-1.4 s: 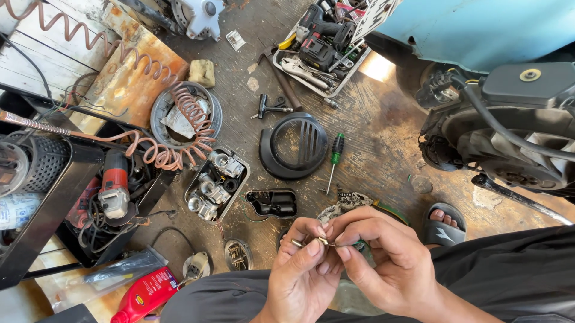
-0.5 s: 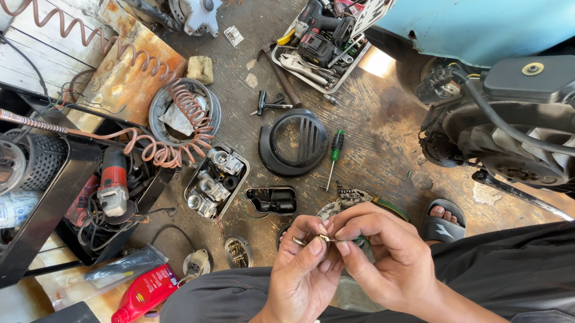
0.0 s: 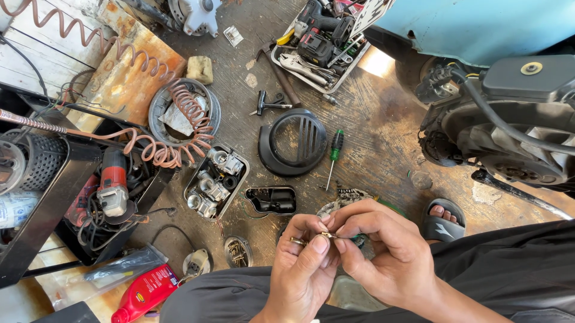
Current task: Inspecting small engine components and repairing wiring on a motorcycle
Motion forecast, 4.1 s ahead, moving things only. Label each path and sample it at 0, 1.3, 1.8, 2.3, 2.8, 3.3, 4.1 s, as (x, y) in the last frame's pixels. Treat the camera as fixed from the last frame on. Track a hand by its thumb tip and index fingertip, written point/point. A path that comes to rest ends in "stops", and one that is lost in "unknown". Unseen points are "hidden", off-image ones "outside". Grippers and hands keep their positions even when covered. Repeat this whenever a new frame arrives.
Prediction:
long brass jet tube: (298, 242) (297, 242) (292, 250) (290, 250) (285, 246) (288, 256) (292, 260)
small brass jet: (327, 235) (332, 237) (333, 238) (332, 235) (328, 232) (333, 239) (336, 244)
thin green wire with stripped end: (342, 237) (349, 237) (348, 237) (348, 236) (342, 233) (350, 239) (353, 245)
left hand: (324, 245)/(320, 231) (324, 243)/(325, 223) (329, 245)/(327, 235) (327, 242)/(324, 231) (325, 241)/(323, 230) (333, 245)/(332, 237) (337, 249)/(335, 242)
right hand: (337, 248)/(341, 237) (343, 246)/(345, 240) (341, 247)/(345, 240) (340, 245)/(345, 237) (338, 242)/(341, 230) (342, 247)/(347, 241) (341, 252)/(353, 246)

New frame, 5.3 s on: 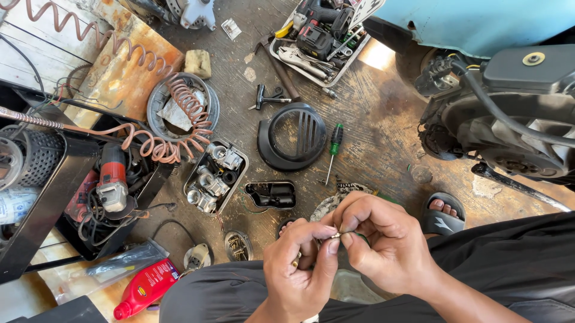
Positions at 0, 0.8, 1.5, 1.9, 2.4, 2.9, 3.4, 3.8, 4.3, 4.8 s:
long brass jet tube: (296, 260) (294, 257) (290, 236) (288, 235) (302, 264) (308, 264) (310, 264) (312, 264) (328, 251) (347, 281)
small brass jet: (335, 236) (335, 239) (319, 231) (316, 224) (320, 227) (322, 226) (323, 225) (323, 223) (348, 209) (397, 181)
thin green wire with stripped end: (350, 233) (351, 238) (349, 224) (349, 235) (347, 230) (346, 226) (351, 223) (353, 228) (375, 211) (448, 191)
left hand: (334, 242)/(332, 231) (333, 245)/(330, 235) (314, 235)/(319, 225) (318, 232)/(319, 220) (322, 225)/(315, 218) (320, 221)/(316, 216) (320, 221)/(317, 215) (320, 220)/(315, 213) (339, 197)/(335, 188) (386, 172)/(398, 174)
right hand: (345, 242)/(349, 236) (343, 246)/(351, 242) (355, 232)/(355, 224) (352, 243)/(356, 235) (350, 238)/(352, 229) (352, 234)/(354, 222) (354, 232)/(359, 222) (357, 235)/(362, 225) (375, 222)/(385, 207) (445, 206)/(474, 203)

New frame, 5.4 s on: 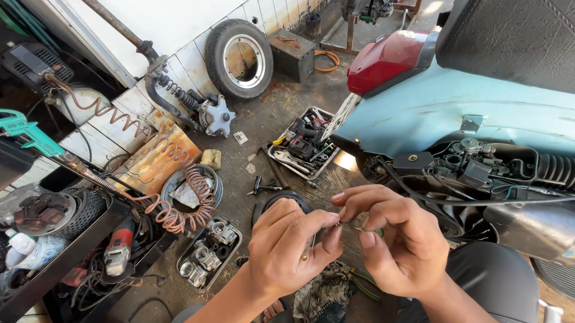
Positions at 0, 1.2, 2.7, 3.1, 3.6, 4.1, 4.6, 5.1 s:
long brass jet tube: (305, 257) (279, 233) (279, 245) (280, 243) (275, 240) (279, 239) (302, 243) (333, 245)
left hand: (337, 220)/(332, 213) (298, 240)/(298, 238) (303, 248)/(307, 246) (301, 247)/(301, 250) (295, 248)/(296, 240) (300, 249)/(301, 240) (325, 257)/(320, 255) (358, 263)/(356, 258)
right hand: (363, 234)/(369, 227) (332, 225)/(336, 223) (310, 250)/(305, 241) (317, 241)/(310, 235) (323, 273)/(328, 270) (318, 273)/(319, 270) (328, 268)/(325, 265) (375, 249)/(373, 244)

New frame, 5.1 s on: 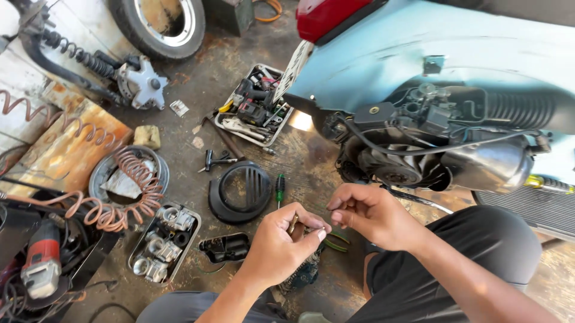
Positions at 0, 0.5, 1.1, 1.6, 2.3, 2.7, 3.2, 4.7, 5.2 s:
long brass jet tube: (293, 224) (350, 206) outside hidden hidden hidden hidden hidden outside
left hand: (321, 237)/(319, 233) (380, 213)/(386, 209) outside outside outside outside outside outside outside
right hand: (337, 218)/(334, 213) (392, 220)/(394, 214) outside outside outside outside outside outside outside

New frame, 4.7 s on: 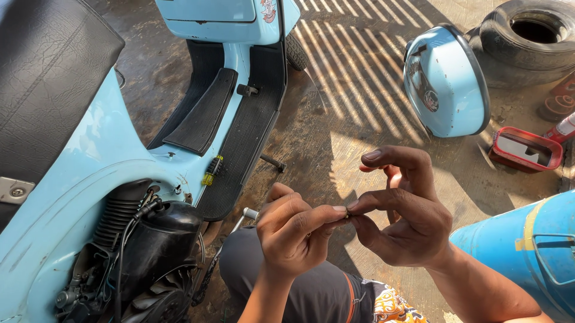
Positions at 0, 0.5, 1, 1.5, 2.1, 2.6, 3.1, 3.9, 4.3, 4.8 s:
long brass jet tube: hidden (303, 214) (299, 213) (298, 209) (294, 215) (293, 217) (286, 219) (262, 240) outside hidden
small brass jet: (348, 213) (341, 214) (340, 205) (339, 205) (335, 211) (335, 215) (327, 215) (299, 232) (196, 302) hidden
left hand: (344, 214)/(342, 211) (332, 218)/(332, 205) (327, 219)/(330, 211) (325, 215)/(329, 210) (323, 221)/(325, 213) (322, 226)/(325, 217) (316, 225)/(319, 216) (290, 242)/(295, 238) (204, 315)/(209, 310) outside
right hand: (352, 219)/(354, 213) (344, 223)/(340, 218) (344, 209)/(337, 204) (344, 209)/(339, 204) (341, 213)/(336, 209) (342, 217)/(340, 212) (335, 215)/(332, 211) (302, 235)/(297, 227) (203, 304)/(194, 302) outside

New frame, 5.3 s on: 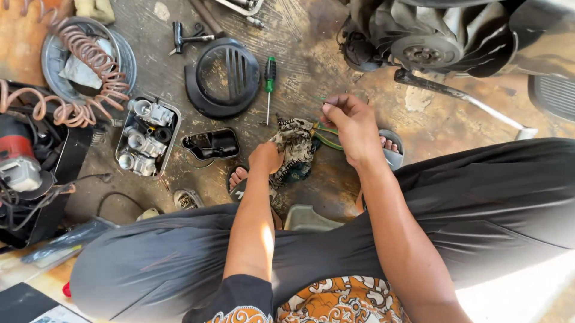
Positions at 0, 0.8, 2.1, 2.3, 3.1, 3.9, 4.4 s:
left hand: (279, 154)/(273, 154) (289, 153)/(287, 149) (310, 153)/(306, 134) (308, 155)/(304, 136) (307, 154)/(304, 139) (305, 152)/(304, 143) (311, 150)/(308, 140)
right hand: (326, 108)/(326, 103) (319, 112)/(320, 107) (330, 151)/(338, 141) (329, 154)/(337, 144) (327, 154)/(333, 147) (316, 157)/(324, 144) (322, 150)/(326, 143)

